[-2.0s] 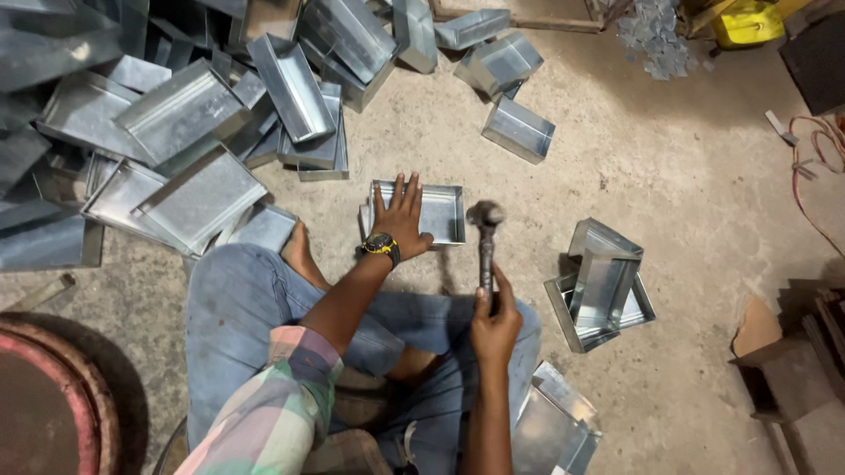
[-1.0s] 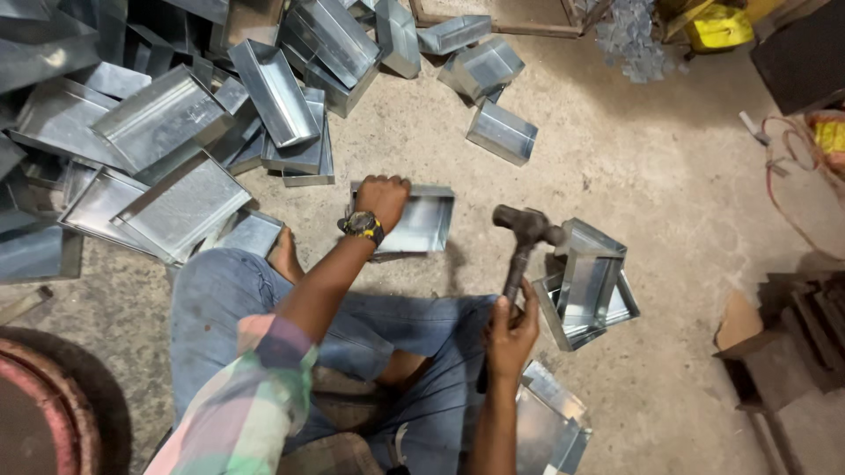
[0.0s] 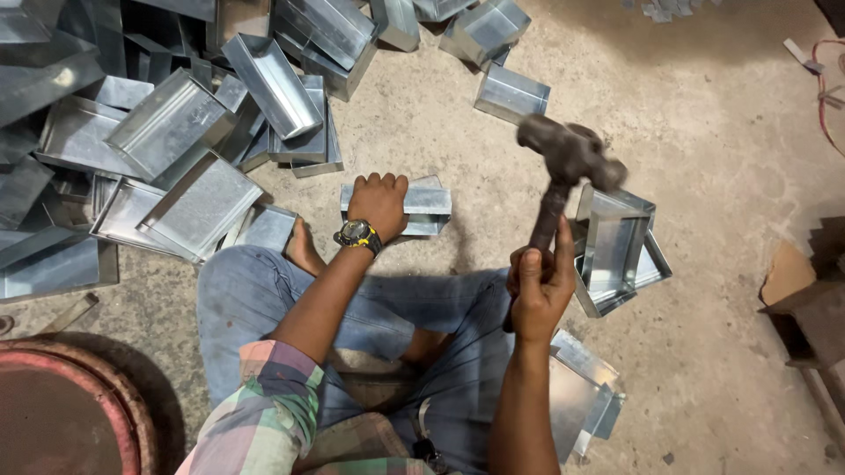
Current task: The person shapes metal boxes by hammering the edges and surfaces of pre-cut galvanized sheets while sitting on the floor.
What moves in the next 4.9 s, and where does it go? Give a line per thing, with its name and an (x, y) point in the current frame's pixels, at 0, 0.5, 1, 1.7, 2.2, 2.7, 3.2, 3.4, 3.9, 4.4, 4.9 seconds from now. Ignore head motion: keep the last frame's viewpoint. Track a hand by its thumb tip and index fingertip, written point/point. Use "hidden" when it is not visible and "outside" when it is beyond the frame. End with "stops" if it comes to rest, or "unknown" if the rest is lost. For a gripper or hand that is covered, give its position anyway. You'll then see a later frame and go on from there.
ball-peen hammer: (552, 208) (490, 239) (480, 241) (495, 250) (406, 235) (400, 229) (410, 241) (402, 246) (440, 243) (427, 243) (450, 257)
galvanized metal box: (397, 208) (396, 210) (395, 210) (426, 206) (428, 204) (429, 202) (435, 207) (433, 206) (429, 206) (436, 206) (436, 206)
left hand: (401, 211)/(398, 193) (395, 208)/(395, 192) (397, 207)/(396, 192) (385, 229)/(368, 204) (386, 228)/(361, 199) (384, 226)/(364, 201) (383, 225)/(366, 197) (385, 228)/(367, 199) (389, 231)/(368, 202) stops
right hand: (529, 256)/(555, 223) (484, 280)/(496, 248) (475, 275)/(488, 249) (459, 272)/(479, 247) (409, 272)/(423, 238) (410, 270)/(409, 231) (411, 282)/(418, 247) (406, 283)/(411, 249) (431, 291)/(447, 259) (428, 288)/(440, 258) (445, 293)/(458, 262)

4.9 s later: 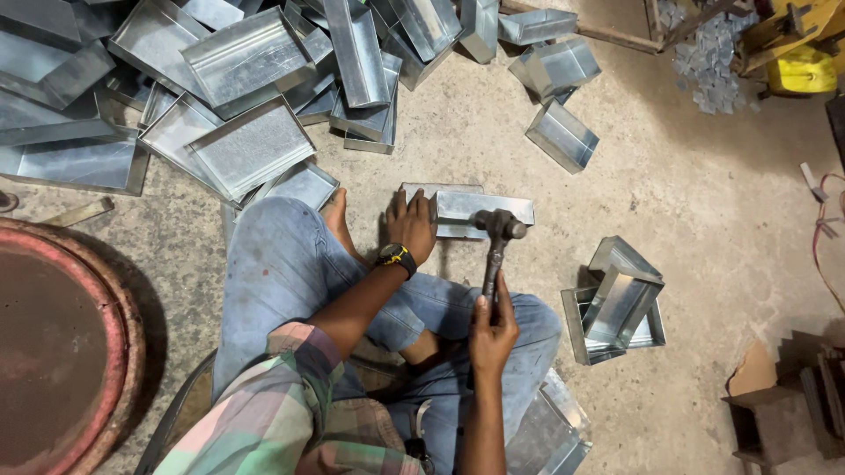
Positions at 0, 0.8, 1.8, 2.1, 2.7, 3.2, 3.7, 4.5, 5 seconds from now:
ball-peen hammer: (494, 264) (548, 262) (508, 243) (515, 242) (482, 226) (496, 228) (635, 261) (527, 267) (565, 270)
galvanized metal box: (482, 214) (467, 209) (413, 193) (423, 195) (430, 254) (435, 248) (460, 222) (463, 213) (439, 206)
left hand: (432, 225)/(422, 193) (467, 197)/(472, 188) (408, 176)/(395, 159) (406, 172)/(389, 167) (422, 254)/(417, 264) (430, 247)/(424, 259) (419, 216)/(427, 193) (421, 215)/(429, 193) (439, 199)/(446, 182)
right hand: (480, 296)/(500, 271) (534, 291)/(555, 266) (498, 277)/(514, 256) (504, 279)/(524, 253) (481, 267)/(488, 238) (497, 268)/(507, 235) (593, 307)/(638, 281) (513, 307)/(535, 281) (546, 305)/(574, 280)

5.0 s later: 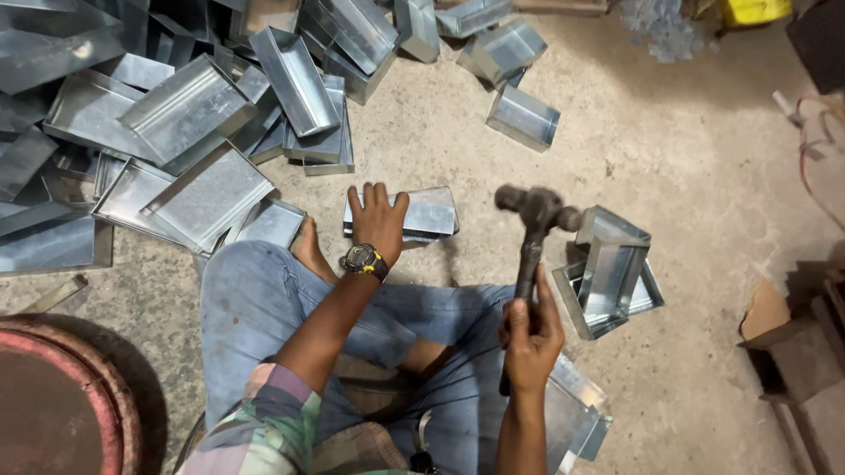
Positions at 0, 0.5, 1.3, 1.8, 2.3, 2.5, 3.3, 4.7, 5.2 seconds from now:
ball-peen hammer: (529, 261) (494, 262) (528, 262) (432, 255) (517, 255) (553, 243) (473, 257) (448, 250) (447, 254)
galvanized metal box: (400, 216) (398, 215) (402, 217) (416, 216) (411, 207) (416, 216) (422, 212) (383, 214) (381, 218)
left hand: (396, 211)/(399, 193) (412, 233)/(402, 204) (370, 234)/(333, 196) (377, 241)/(359, 215) (409, 204)/(416, 189) (422, 203)/(425, 188) (378, 227)/(367, 200) (382, 244)/(394, 265) (381, 250)/(394, 259)
right hand: (517, 302)/(541, 269) (487, 302)/(505, 275) (509, 303)/(538, 273) (428, 292)/(443, 262) (505, 305)/(526, 273) (527, 296)/(552, 263) (467, 304)/(481, 273) (441, 276)/(454, 250) (443, 279)/(455, 255)

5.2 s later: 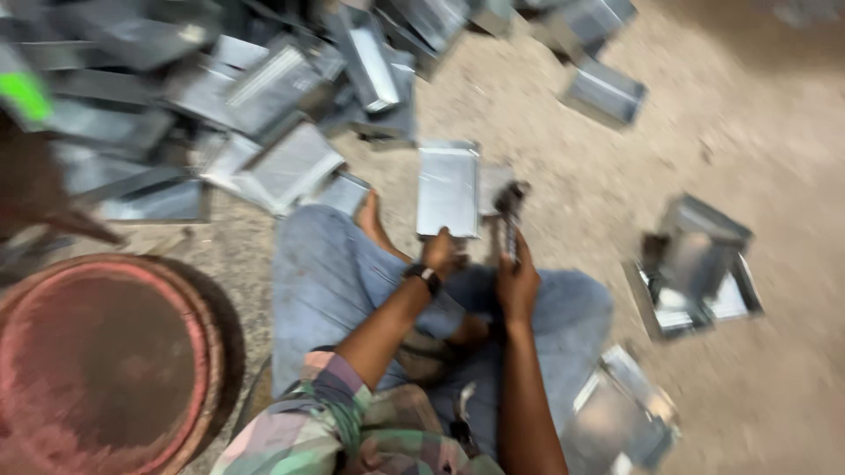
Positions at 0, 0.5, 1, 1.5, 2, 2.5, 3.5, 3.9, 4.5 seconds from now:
ball-peen hammer: (510, 227) (519, 217) (486, 231) (370, 255) (383, 262) (388, 257) (385, 214) (383, 223) (396, 225)
galvanized metal box: (448, 190) (375, 79) hidden hidden hidden hidden (252, 51) stops
small galvanized metal box: (594, 18) (594, 18) (594, 18) (594, 18) (594, 18) (594, 18) (594, 18) outside (595, 93)
galvanized metal box: (556, 36) (556, 36) (556, 36) (556, 36) (556, 36) (556, 36) (556, 36) (579, 72) (552, 122)
galvanized metal box: (603, 94) (603, 94) (603, 94) (603, 94) (603, 94) (603, 94) (603, 94) (621, 106) (617, 150)
galvanized metal box: (692, 268) (692, 268) (692, 268) (692, 268) (677, 269) (553, 204) stops
galvanized metal tray box: (692, 297) (692, 297) (692, 297) (692, 297) (667, 303) (573, 248) stops
left hand: (445, 222)/(458, 233) (349, 142)/(361, 146) (353, 184)/(357, 185) (326, 193)/(365, 212) (344, 197)/(375, 211) (348, 196)/(378, 209) (366, 197)/(385, 182) (368, 205)/(385, 195) (372, 201)/(390, 201)
right hand: (503, 252)/(518, 229) (511, 248)/(527, 225) (473, 262)/(492, 236) (554, 248)/(568, 241) (580, 262)/(599, 259) (599, 211)/(594, 211) (567, 82)/(608, 59) (584, 139)/(582, 121) (544, 76)/(566, 19)

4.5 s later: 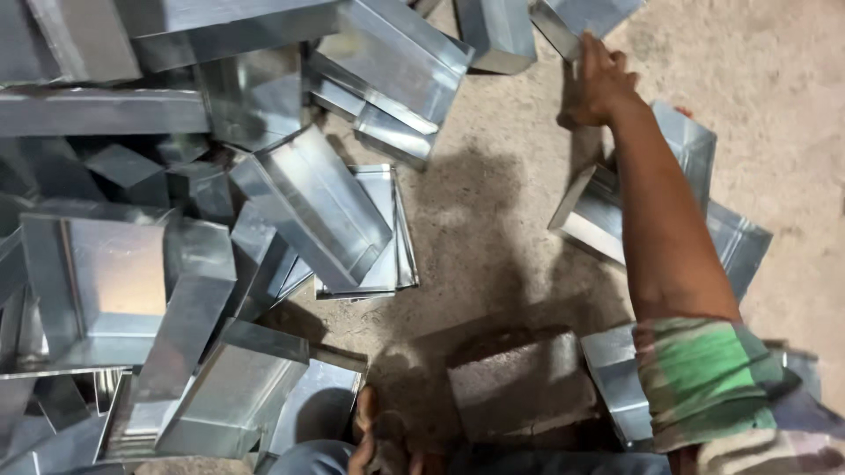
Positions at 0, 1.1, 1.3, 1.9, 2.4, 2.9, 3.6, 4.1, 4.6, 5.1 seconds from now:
ball-peen hammer: (389, 449) outside (434, 458) (609, 419) (588, 405) (609, 445) outside (598, 454) (577, 429) (567, 404)
galvanized metal box: (588, 18) (487, 360) (482, 365) (477, 305) (453, 300) (481, 331) (487, 323) (484, 331) (476, 360) (475, 355)
left hand: (350, 414)/(375, 397) (334, 461)/(384, 452) (352, 441)/(404, 438) (435, 326)/(431, 294) (408, 308)/(415, 289) (502, 332)/(455, 280) (496, 328)/(483, 272) (491, 340)/(482, 284) (481, 376)/(475, 315) (481, 371)/(473, 315)
right hand: (558, 120)/(585, 29) (441, 393)/(445, 380) (480, 442)/(463, 425) (584, 434)/(582, 436) (577, 434)/(571, 435) outside/(597, 464) outside outside/(602, 468) (586, 466)/(593, 435) (574, 443)/(582, 417)

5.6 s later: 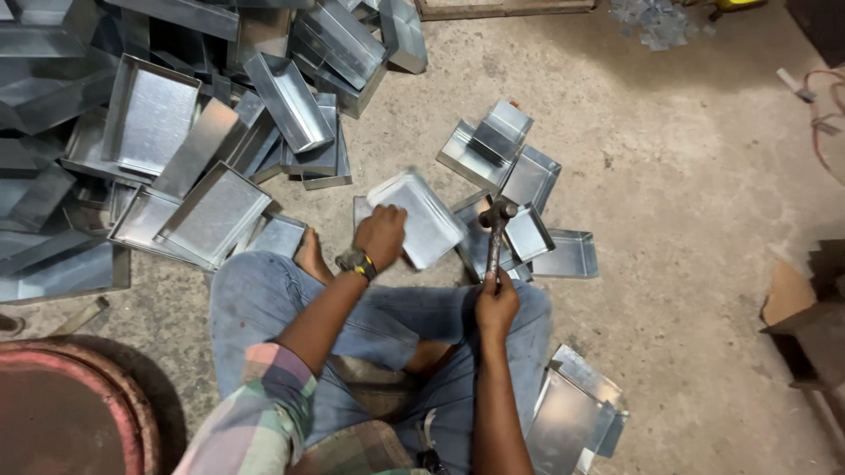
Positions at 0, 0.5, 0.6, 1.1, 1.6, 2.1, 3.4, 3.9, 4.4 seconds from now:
ball-peen hammer: (495, 248) (524, 252) (499, 247) (515, 245) (482, 245) (501, 240) (456, 240) (474, 242) (446, 240)
galvanized metal box: (415, 218) (401, 196) (399, 200) (399, 201) (398, 202) (397, 227) (388, 210) (390, 211) (409, 216)
left hand: (395, 226)/(397, 207) (411, 214)/(388, 164) (412, 216)/(388, 165) (412, 222)/(390, 169) (413, 224)/(391, 170) (410, 251)/(391, 195) (399, 216)/(395, 193) (387, 213)/(380, 183) (376, 232)/(365, 215)
right hand: (488, 272)/(494, 265) (502, 291)/(507, 269) (484, 277)/(492, 259) (498, 289)/(506, 266) (477, 283)/(483, 270) (487, 281)/(494, 259) (464, 264)/(471, 246) (473, 275)/(474, 258) (431, 271)/(441, 256)

